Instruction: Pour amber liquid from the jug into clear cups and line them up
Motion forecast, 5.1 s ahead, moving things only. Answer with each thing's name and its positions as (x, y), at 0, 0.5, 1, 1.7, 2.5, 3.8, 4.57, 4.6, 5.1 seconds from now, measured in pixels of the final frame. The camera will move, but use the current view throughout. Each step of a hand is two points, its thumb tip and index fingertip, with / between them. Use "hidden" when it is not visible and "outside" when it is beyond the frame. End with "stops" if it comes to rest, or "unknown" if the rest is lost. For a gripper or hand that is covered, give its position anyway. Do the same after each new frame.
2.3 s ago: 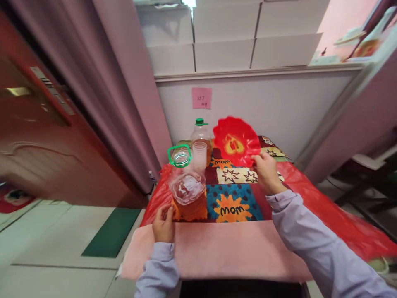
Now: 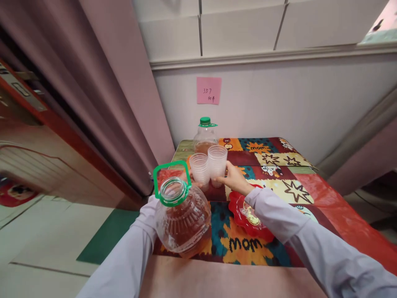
red scalloped plastic plate: (249, 216) (249, 216) (249, 216) (252, 212) (317, 281) (254, 214) stops
stack of clear plastic cups: (217, 163) (226, 164) (228, 168) stops
single clear plastic cup: hidden hidden hidden hidden hidden hidden (228, 161) (228, 161) (232, 149)
right hand: (214, 180)/(218, 167) (220, 179)/(226, 168) (245, 178)/(249, 164) (282, 213)/(276, 208) (375, 214)/(311, 244) (291, 218)/(289, 210) (231, 161)/(230, 165) (231, 161)/(230, 166) (230, 150)/(235, 151)

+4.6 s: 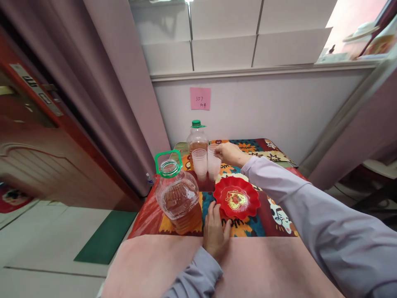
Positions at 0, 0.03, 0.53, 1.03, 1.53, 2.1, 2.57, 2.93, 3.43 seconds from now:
single clear plastic cup: (215, 155) (215, 155) (216, 144) (241, 190) stops
right hand: (218, 155)/(216, 158) (218, 155)/(217, 159) (215, 145)/(219, 146) (242, 191)/(243, 192) (240, 198)/(247, 181) (248, 190)/(252, 179) (234, 197)/(243, 183) (235, 194)/(240, 189) (239, 193)/(247, 180)

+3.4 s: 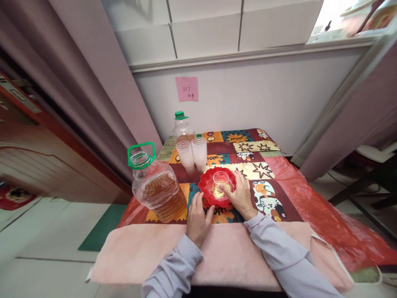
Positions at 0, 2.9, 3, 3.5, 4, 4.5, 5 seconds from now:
open jug with green handle and pink label: (158, 188) (168, 197) (174, 196) (185, 195) (184, 196) (169, 191) (168, 189)
left hand: (210, 205)/(204, 193) (143, 216)/(156, 204) (143, 215)/(156, 206) (164, 199)/(174, 191) (162, 200)/(170, 191) (143, 199)/(157, 186) (137, 200)/(146, 187)
right hand: (221, 184)/(231, 171) (153, 212)/(170, 168) (161, 210)/(180, 170) (182, 205)/(199, 179) (177, 208)/(198, 180) (173, 200)/(193, 174) (182, 194)/(196, 169)

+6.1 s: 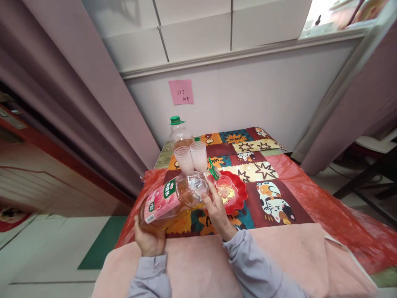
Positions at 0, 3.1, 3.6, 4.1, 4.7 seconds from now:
left hand: (135, 213)/(146, 198) (133, 219)/(144, 201) (132, 219)/(143, 203) (129, 221)/(143, 204) (127, 223)/(144, 202)

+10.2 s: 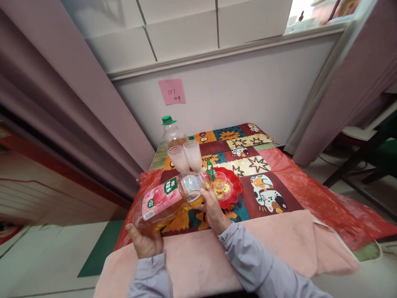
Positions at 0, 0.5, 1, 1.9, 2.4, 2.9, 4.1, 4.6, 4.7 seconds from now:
open jug with green handle and pink label: (172, 199) (171, 199) (172, 199) (171, 194) (176, 186) (169, 188) (156, 190) stops
left hand: (125, 226)/(142, 200) (125, 225)/(142, 200) (125, 226)/(142, 200) (138, 216)/(152, 197) (158, 209)/(167, 198) (153, 213)/(156, 201) (195, 169)/(218, 195) (195, 217)/(197, 237) (193, 224)/(195, 239)
right hand: (200, 188)/(198, 184) (201, 188)/(198, 185) (201, 188)/(198, 185) (178, 198)/(193, 167) (168, 196)/(188, 161) (158, 202)/(174, 165) unknown

